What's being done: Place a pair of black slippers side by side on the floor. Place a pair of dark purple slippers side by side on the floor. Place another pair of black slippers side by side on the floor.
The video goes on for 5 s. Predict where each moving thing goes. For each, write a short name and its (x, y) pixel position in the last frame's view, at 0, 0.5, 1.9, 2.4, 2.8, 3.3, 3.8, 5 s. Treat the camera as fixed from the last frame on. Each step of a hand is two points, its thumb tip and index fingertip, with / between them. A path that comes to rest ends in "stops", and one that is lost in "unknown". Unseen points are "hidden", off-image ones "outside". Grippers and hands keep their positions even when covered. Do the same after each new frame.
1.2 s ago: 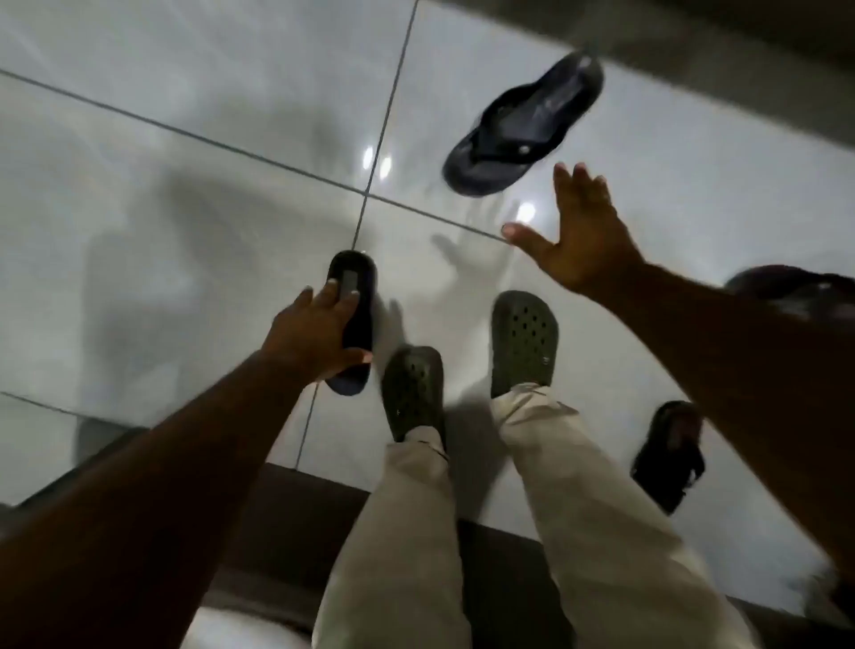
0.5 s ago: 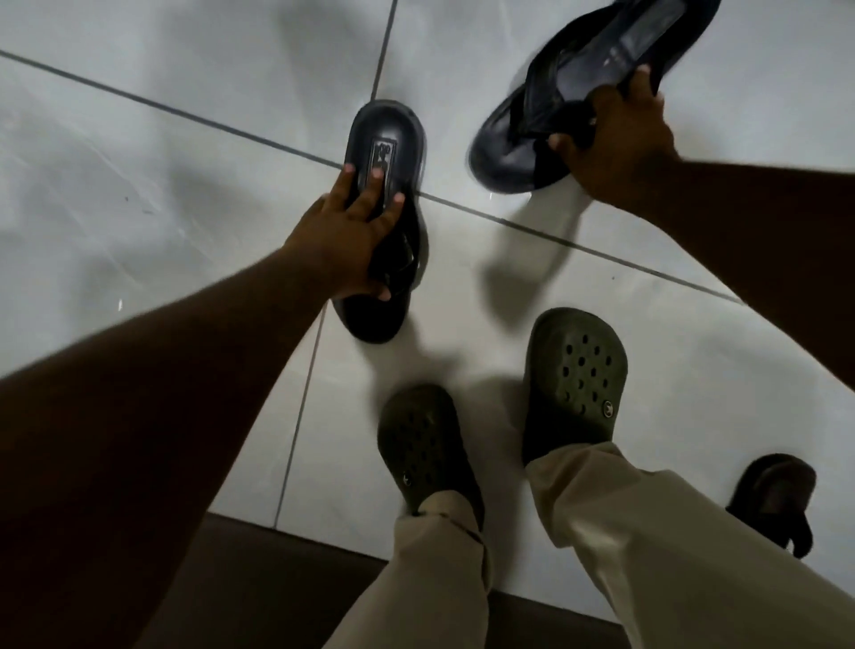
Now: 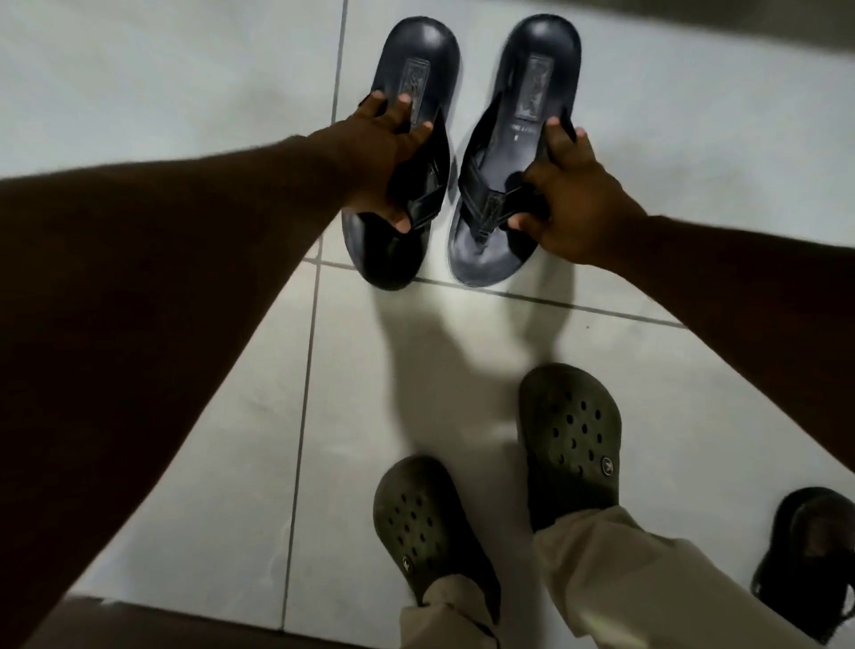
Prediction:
black flip-flop slipper: (401, 154) (419, 121) hidden hidden (466, 92) (466, 92) (422, 109) outside
black flip-flop slipper: (516, 151) (514, 137) (509, 129) stops
dark purple flip-flop slipper: hidden hidden outside outside outside (847, 197) (790, 180) (790, 180)
dark purple flip-flop slipper: (806, 575) (806, 575) outside outside outside outside outside outside
left hand: (402, 229)/(427, 117) (425, 197)/(442, 77) outside outside (841, 316)/outside (814, 271)/(827, 159) (433, 200)/(440, 73) (112, 157)/(85, 38)
right hand: (517, 221)/(519, 174) (510, 212)/(532, 119) (810, 527)/outside outside outside outside (532, 198)/(586, 103) (205, 150)/(216, 50)

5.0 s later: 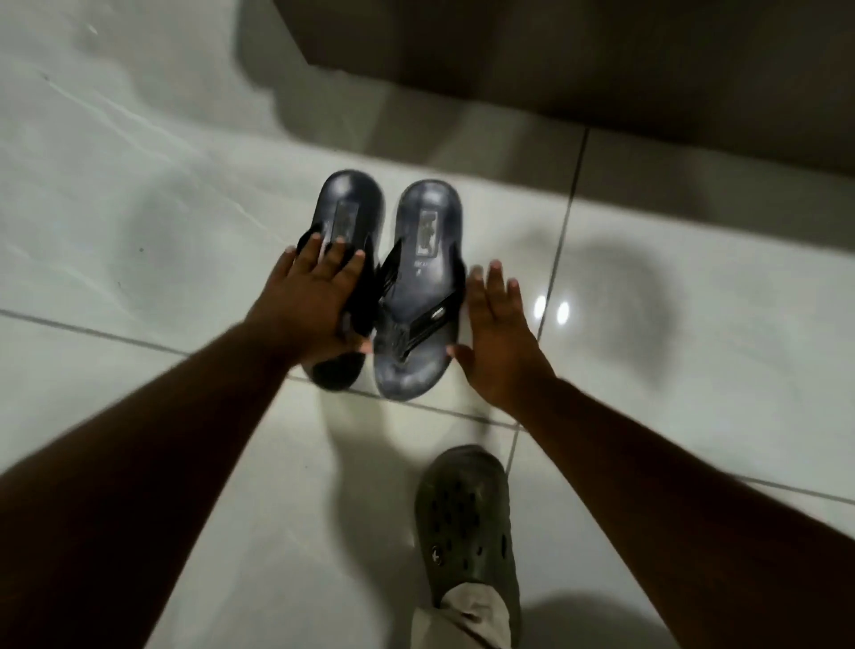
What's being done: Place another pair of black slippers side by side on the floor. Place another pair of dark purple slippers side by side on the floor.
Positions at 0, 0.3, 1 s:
black flip-flop slipper: (341, 278) (389, 281) hidden
left hand: (369, 344)/(360, 249) (633, 372)/(613, 261) outside
right hand: (451, 341)/(478, 268) (731, 381)/(791, 329) outside

